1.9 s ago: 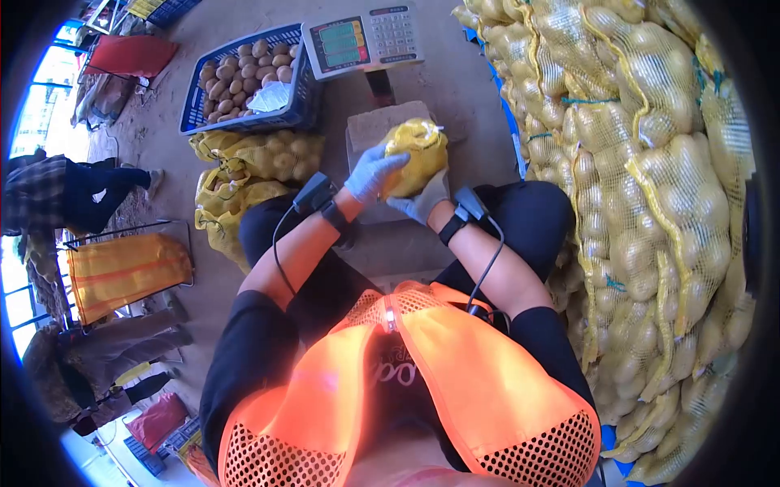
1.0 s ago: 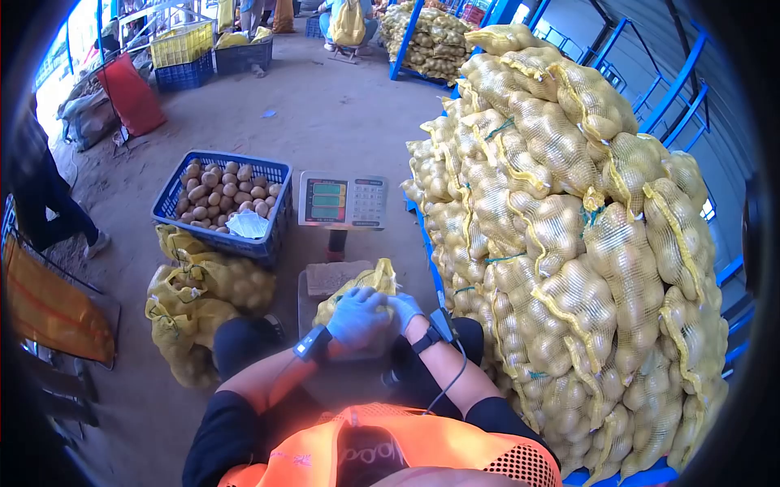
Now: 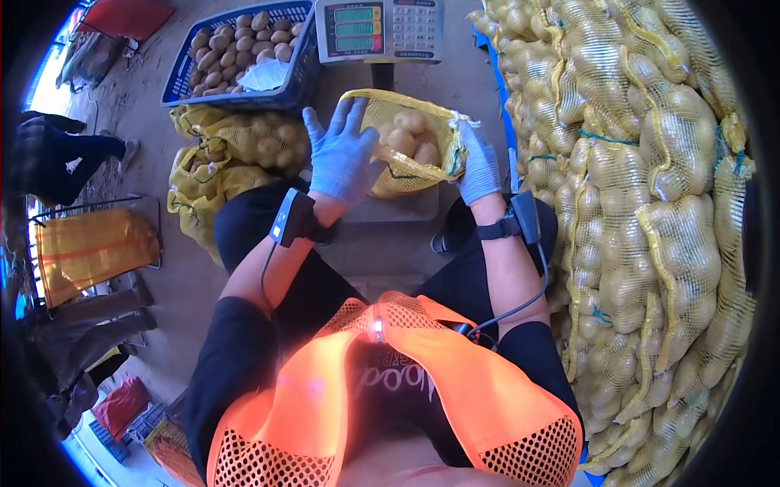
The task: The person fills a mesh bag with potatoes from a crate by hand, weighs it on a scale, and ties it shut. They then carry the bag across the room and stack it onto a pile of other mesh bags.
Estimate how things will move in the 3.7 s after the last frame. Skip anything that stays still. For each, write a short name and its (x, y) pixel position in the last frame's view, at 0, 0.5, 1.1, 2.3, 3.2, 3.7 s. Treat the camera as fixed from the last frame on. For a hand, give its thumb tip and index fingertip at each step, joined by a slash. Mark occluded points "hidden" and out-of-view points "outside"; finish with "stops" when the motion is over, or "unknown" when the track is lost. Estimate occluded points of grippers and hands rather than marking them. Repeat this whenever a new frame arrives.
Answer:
potato: hidden hidden hidden (248, 42) (404, 153) (404, 153)
left hand: (376, 162)/(372, 141) (382, 170)/(386, 144) (352, 125)/(340, 113) (264, 39)/(251, 43) (361, 77)/(369, 84) (277, 73)/(257, 56)
right hand: (463, 125)/(451, 121) (494, 116)/(488, 130) (501, 115)/(484, 113) (485, 113)/(468, 109) (471, 133)/(469, 133) (533, 120)/(504, 119)

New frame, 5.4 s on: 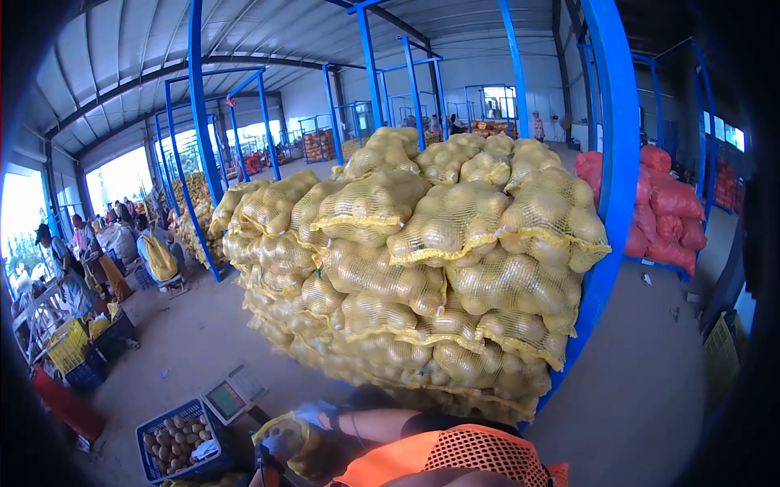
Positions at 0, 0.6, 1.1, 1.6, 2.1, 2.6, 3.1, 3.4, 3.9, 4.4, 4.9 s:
yellow mesh bag of potatoes: (299, 446) (300, 440) (290, 434) (288, 432) (286, 432) (281, 430) (265, 427) (273, 422) (289, 429) (293, 435) (285, 441)
left hand: (286, 442)/(283, 434) (291, 443)/(286, 435) (296, 443)/(296, 434) (252, 426)/(248, 422) (258, 434)/(263, 437) (243, 431)/(244, 430) (230, 402)/(235, 396) (235, 408)/(233, 394) (222, 393)/(230, 403) (220, 422)/(227, 429) (323, 436)/(322, 431)
right hand: (292, 416)/(291, 414) (289, 407)/(288, 406) (286, 406)/(284, 407) (294, 400)/(290, 400) (294, 396)/(290, 397) (295, 401)/(292, 400) (270, 406)/(267, 395) (252, 399)/(250, 397) (268, 412)/(264, 381) (275, 421)/(276, 424) (271, 438)/(273, 442)

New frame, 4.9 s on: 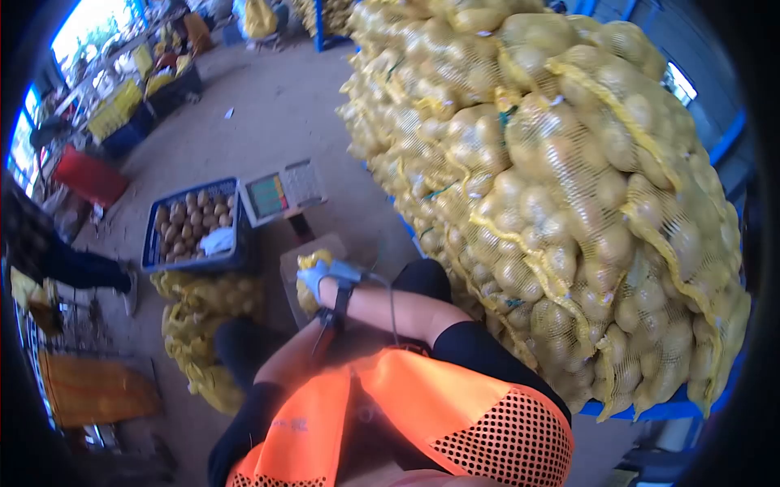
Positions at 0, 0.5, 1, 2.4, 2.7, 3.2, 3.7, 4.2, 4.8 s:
left hand: (362, 303)/(365, 295) (334, 302)/(334, 294) (337, 267)/(335, 259) (277, 272)/(280, 274) (332, 291)/(334, 283) (305, 270)/(301, 264) (315, 275)/(322, 277) (321, 275)/(320, 276) (308, 266)/(305, 263)
right hand: (298, 267)/(298, 272) (307, 287)/(315, 272) (309, 296)/(312, 286) (319, 261)/(323, 262) (324, 246)/(312, 264) (318, 275)/(315, 267) (318, 270)/(314, 276) (324, 262)/(318, 268) (322, 252)/(325, 252)

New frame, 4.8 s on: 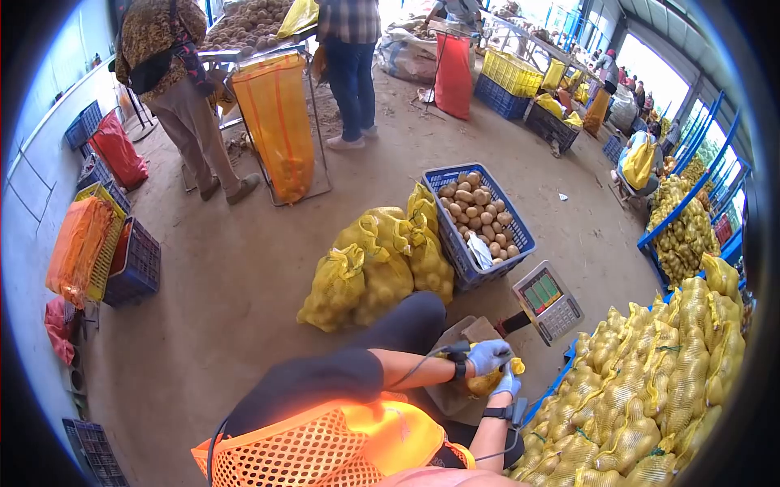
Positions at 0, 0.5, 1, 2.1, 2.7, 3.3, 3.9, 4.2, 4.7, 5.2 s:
yellow mesh bag of potatoes: (492, 375) (474, 370) hidden hidden hidden hidden hidden hidden hidden hidden
yellow mesh bag of potatoes: (333, 290) (333, 290) hidden (343, 273) (336, 300) (396, 256) (507, 348) (493, 369) (503, 364) (499, 364)
left hand: (509, 360)/(509, 356) (456, 335)/(453, 347) (686, 406)/(693, 416) (374, 288)/(370, 285) (346, 267)/(342, 268) (393, 183)/(396, 182) (550, 313)/(546, 315) (522, 357)/(521, 355) (511, 315)/(506, 310) (494, 374)/(497, 366)
right hand: (510, 361)/(508, 361) (497, 364)/(492, 372) unknown

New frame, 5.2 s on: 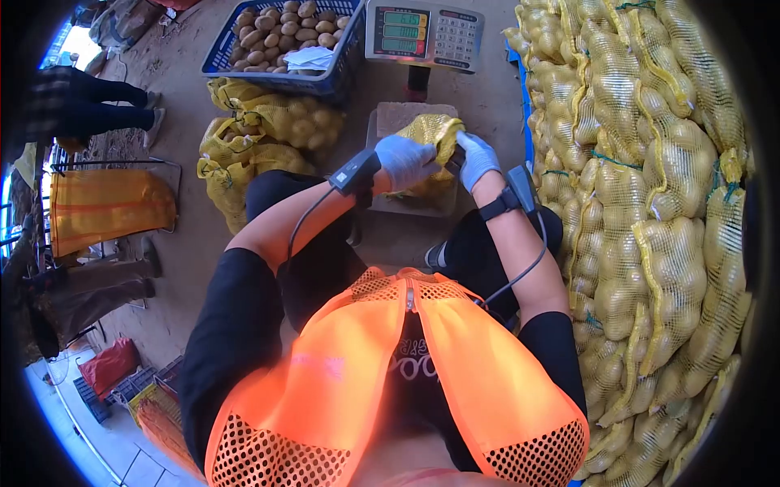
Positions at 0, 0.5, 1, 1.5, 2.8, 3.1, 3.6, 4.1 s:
yellow mesh bag of potatoes: (425, 152) (420, 128) (423, 140) (414, 133) (415, 133) (423, 136) (443, 153) (451, 146)
handful of potatoes: hidden hidden hidden (301, 28) (302, 33) (292, 20) (447, 95) (447, 126)
left hand: (431, 170)/(427, 154) (439, 134)/(439, 125) (340, 44)/(338, 41) (307, 32)/(316, 19) (319, 42)/(315, 19) (309, 24)/(288, 11) (442, 90)/(463, 73) (421, 142)/(413, 127)
right hand: (453, 127)/(451, 132) (462, 131)/(454, 123) (472, 123)/(458, 124) (455, 121)/(445, 130) (457, 120)/(450, 128) (468, 127)/(455, 131) (480, 131)/(467, 129) (512, 126)/(501, 125)

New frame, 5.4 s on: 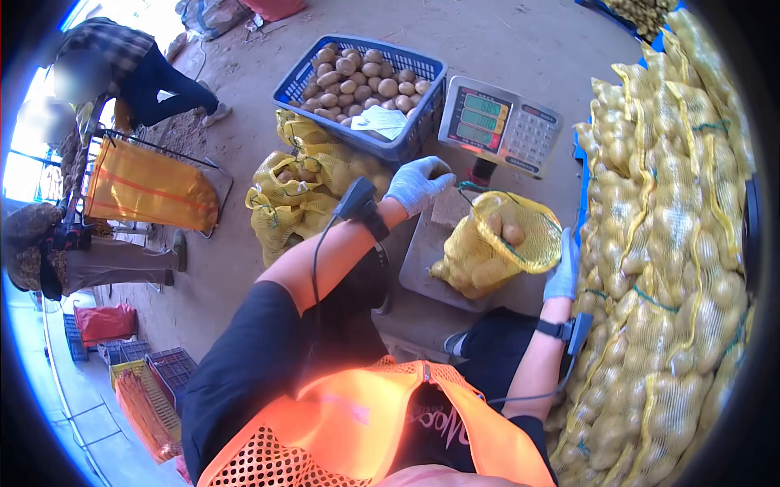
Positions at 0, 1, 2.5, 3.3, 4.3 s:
yellow mesh bag of potatoes: (497, 243) (503, 245) (498, 262) (490, 256) (496, 256)
potato: hidden (386, 77) (490, 261) stops
white paper label: hidden hidden hidden (390, 123) (511, 178)
left hand: (450, 175)/(447, 173) (403, 82)/(386, 77) (482, 258)/(495, 230) (389, 126)/(380, 102) (496, 221)/(494, 217)
right hand: (566, 234)/(559, 228) (540, 249)/(540, 244) (546, 253)/(546, 255) (560, 257)/(559, 252) (534, 260)/(533, 258)

